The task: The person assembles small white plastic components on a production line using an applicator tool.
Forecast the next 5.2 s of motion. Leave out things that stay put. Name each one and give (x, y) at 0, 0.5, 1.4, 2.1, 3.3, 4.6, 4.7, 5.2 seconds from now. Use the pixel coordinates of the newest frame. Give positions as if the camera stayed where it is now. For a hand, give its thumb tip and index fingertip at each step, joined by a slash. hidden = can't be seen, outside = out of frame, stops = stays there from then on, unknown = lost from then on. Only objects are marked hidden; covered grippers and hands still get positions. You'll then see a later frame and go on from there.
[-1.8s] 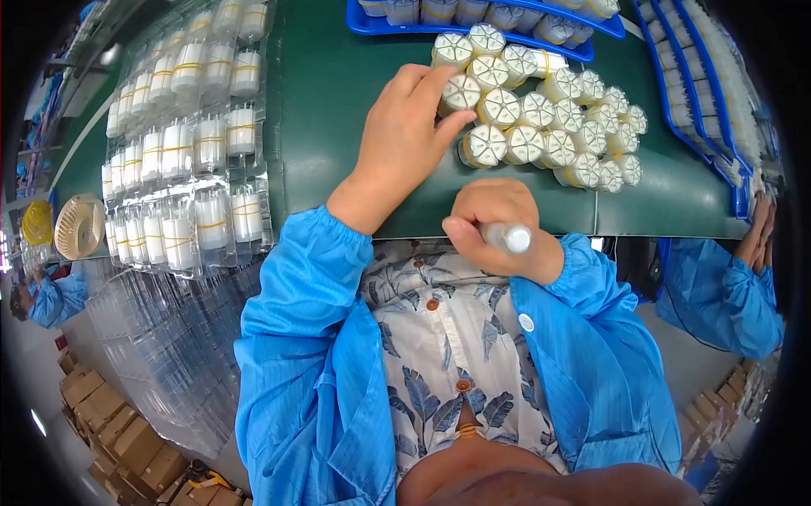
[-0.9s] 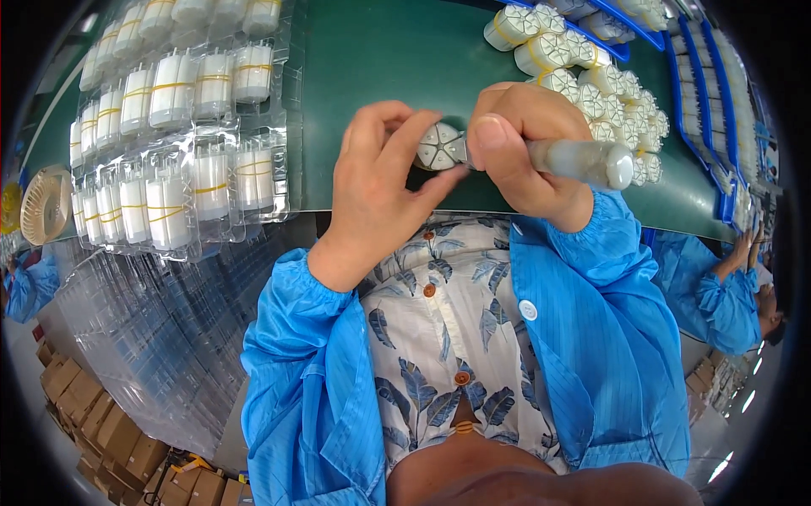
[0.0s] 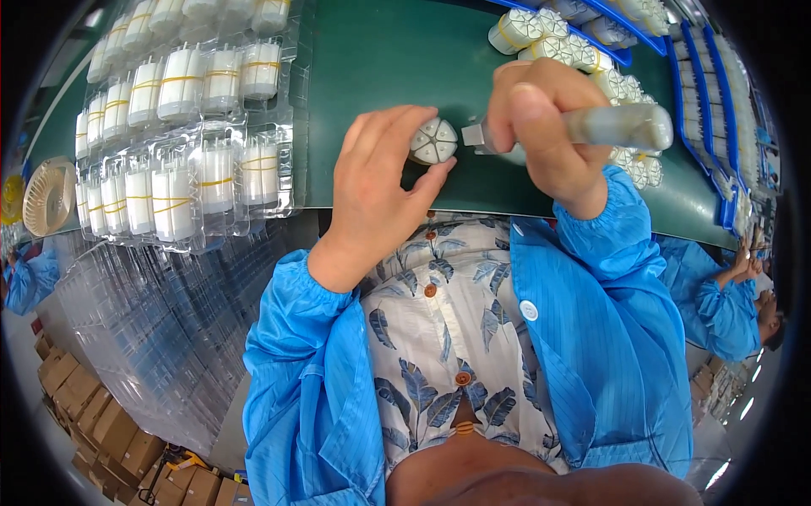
gray applicator tool with flat metal tip: (583, 128) (558, 124) (527, 130) (528, 105) (539, 209) (617, 181) (599, 167) (587, 168)
rubber-banded bundle of white components: (538, 123) (538, 123) (538, 123) (538, 123) (538, 123) (467, 148) (467, 150) (475, 150)
left hand: (441, 162)/(433, 114) (438, 154)/(433, 112) (444, 160)/(429, 113) (428, 158)/(410, 100) unknown
right hand: (500, 100)/(505, 124) (475, 104)/(484, 124) (437, 117)/(461, 130) (445, 97)/(462, 116) (473, 203)/(478, 199) (566, 151)/(560, 157) (539, 140)/(540, 151) (519, 138)/(533, 151)

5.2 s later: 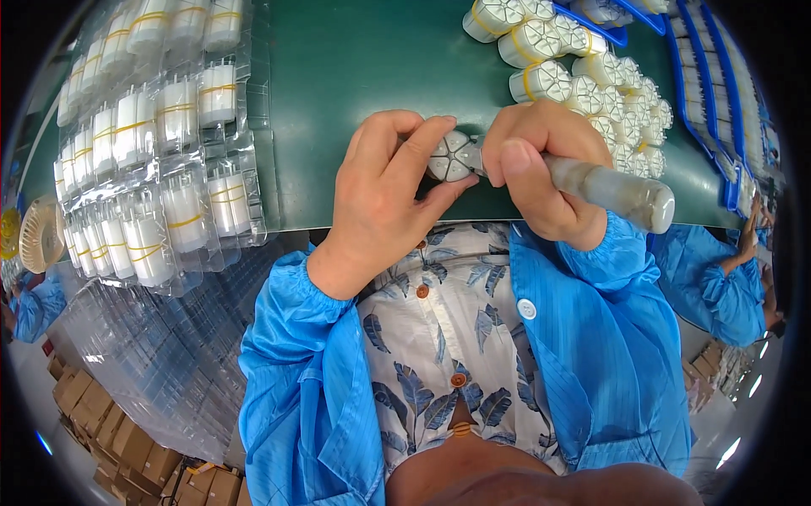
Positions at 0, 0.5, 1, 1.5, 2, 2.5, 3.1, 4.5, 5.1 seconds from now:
gray applicator tool with flat metal tip: (577, 180) (584, 151) (590, 143) (553, 139) (540, 112) (546, 110) (559, 107) (550, 192) (549, 226)
rubber-banded bundle of white components: (451, 157) (444, 154) (437, 151) (434, 151) (431, 145) (422, 146) (418, 146) hidden hidden
left hand: (454, 181)/(448, 124) (452, 175)/(440, 122) (449, 175)/(428, 111) (443, 174)/(433, 120) (438, 170)/(423, 116) (435, 169)/(412, 116) (427, 169)/(410, 112) unknown
right hand: (495, 149)/(513, 161) (490, 119)/(510, 143) (499, 104)/(517, 137) (455, 115)/(487, 138) (445, 98)/(477, 127) (444, 98)/(483, 125) (462, 85)/(489, 119) (477, 182)/(483, 175) (477, 224)/(493, 217)

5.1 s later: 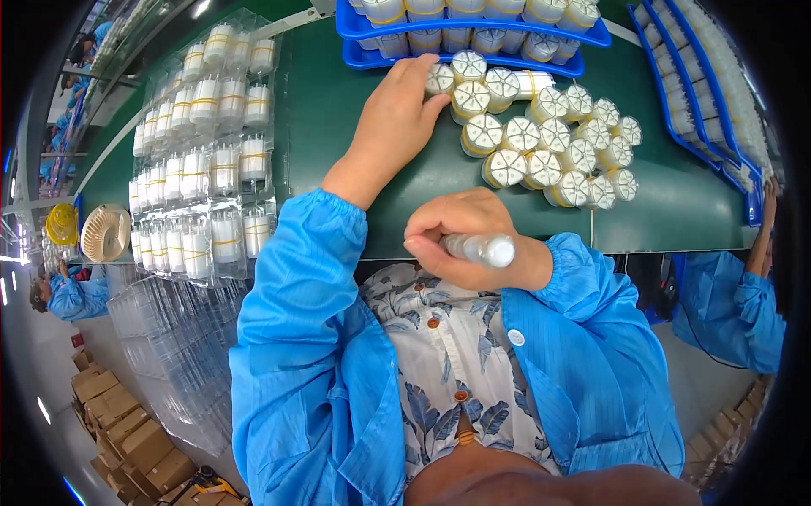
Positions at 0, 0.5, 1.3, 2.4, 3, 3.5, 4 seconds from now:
gray applicator tool with flat metal tip: (474, 248) (482, 173) (453, 145) (451, 144) (439, 149) (429, 151) (427, 141)
rubber-banded bundle of white components: (438, 81) (395, 181) (397, 181) (386, 184) (380, 188) stops
left hand: (444, 99)/(434, 60) (412, 199)/(386, 164) (407, 201)/(385, 159) (400, 192)/(374, 153) (397, 199)/(372, 161) (399, 205)/(372, 168) (396, 210)/(363, 164)
right hand: (409, 247)/(420, 242) (411, 158)/(431, 178) (390, 143)/(418, 164) (384, 145)/(411, 164) (373, 151)/(400, 169) (366, 157)/(395, 170) (370, 144)/(396, 165)

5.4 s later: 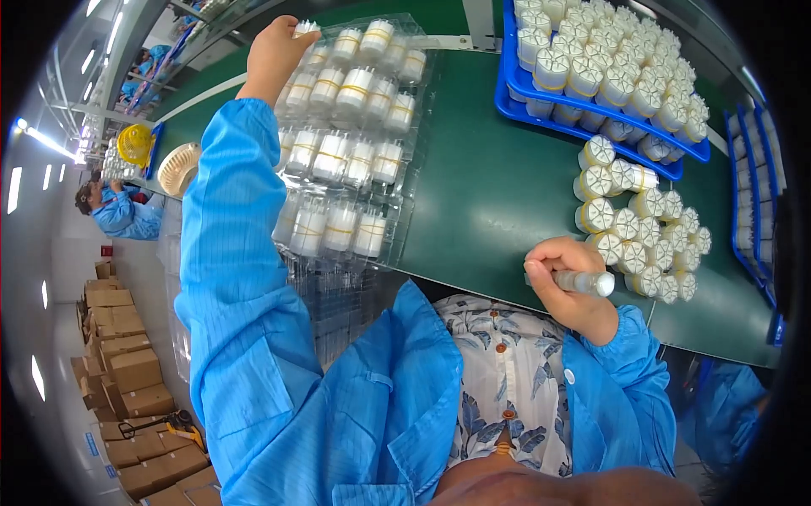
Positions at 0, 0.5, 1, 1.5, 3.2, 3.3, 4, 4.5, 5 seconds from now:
gray applicator tool with flat metal tip: (577, 282) (568, 345) (631, 285) (587, 230) (568, 208) (566, 210) (566, 206) (557, 201) (559, 199)
rubber-banded bundle of white components: (596, 215) (596, 215) (524, 230) (514, 233) (506, 226) (504, 226) stops
left hand: (317, 31)/(289, 19) (568, 236)/(588, 200) (527, 247)/(530, 210) (519, 251)/(518, 214) (511, 248)/(506, 210) (513, 248)/(507, 209) (509, 244)/(503, 202) (510, 252)/(500, 206) (501, 251)/(499, 211)
right hand: (525, 264)/(533, 262) (518, 307)/(531, 302) (585, 252)/(589, 263) (533, 201)/(547, 226) (520, 189)/(532, 215) (518, 192)/(531, 218) (514, 193)/(526, 216) (507, 190)/(522, 213) (508, 189)/(526, 213)

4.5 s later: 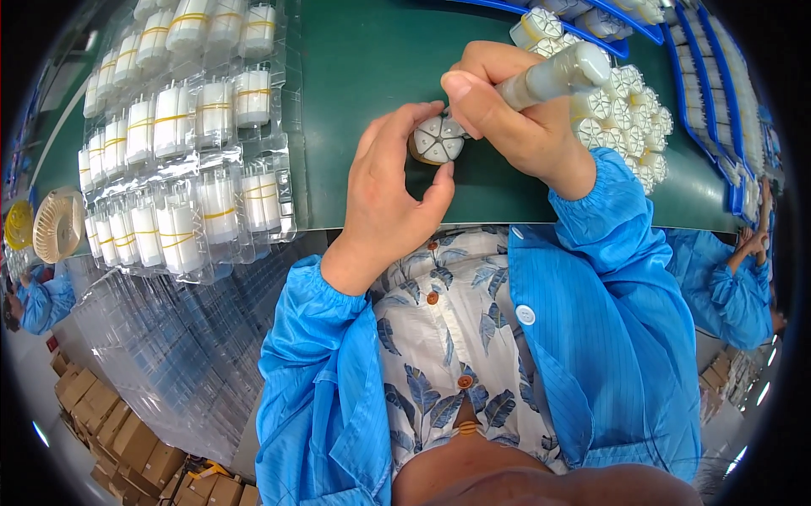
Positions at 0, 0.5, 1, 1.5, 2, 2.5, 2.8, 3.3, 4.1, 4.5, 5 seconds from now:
gray applicator tool with flat metal tip: (527, 87) (532, 85) (621, 113) (577, 156) (567, 185) (597, 226) (636, 170) (573, 137) (582, 133) (557, 109) (555, 113)
rubber-banded bundle of white components: (437, 139) (435, 139) (419, 142) (164, 60) hidden hidden hidden hidden hidden hidden hidden
rubber-banded bundle of white components: (547, 51) (547, 51) (547, 51) (547, 51) (547, 51) (539, 55) (466, 132) (460, 146) (452, 144) (448, 145) (445, 143)
left hand: (455, 166)/(430, 109) (442, 167)/(428, 116) (418, 155)/(406, 98) (184, 63)/(152, 39) unknown
right hand: (448, 83)/(473, 112) (451, 80)/(481, 111) (531, 87)/(532, 102) (503, 140)/(504, 135) (476, 175)/(488, 170) (526, 212)/(547, 209) (579, 139)/(574, 155) (493, 106)/(508, 135) (501, 101)/(522, 130) (471, 94)/(500, 122) (484, 98)/(505, 129)

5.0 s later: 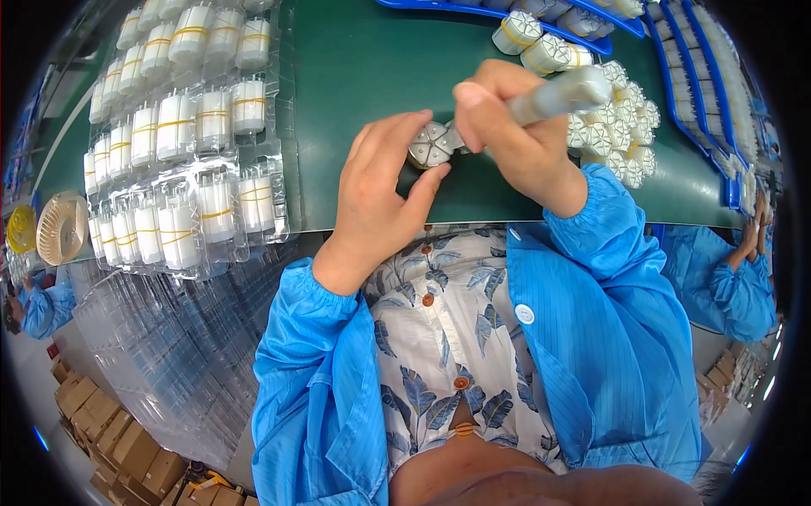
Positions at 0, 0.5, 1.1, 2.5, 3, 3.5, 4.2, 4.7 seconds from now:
gray applicator tool with flat metal tip: (530, 108) (512, 107) (510, 90) (538, 158) (515, 160) (486, 217) (345, 343) (497, 266)
rubber-banded bundle of white components: (430, 145) (426, 146) (418, 142) (84, 71) hidden hidden hidden hidden
left hand: (445, 172)/(426, 123) (439, 167)/(412, 125) (425, 165)/(406, 122) (97, 72)/(79, 66) (80, 71)/(76, 71) (125, 325)/(103, 320) (97, 332)/(98, 333) unknown
right hand: (459, 98)/(484, 128) (437, 96)/(467, 121) (432, 85)/(463, 117) (469, 154)/(486, 157) (447, 158)/(471, 158) (408, 231)/(432, 225) (281, 340)/(292, 338) (397, 271)/(430, 266)

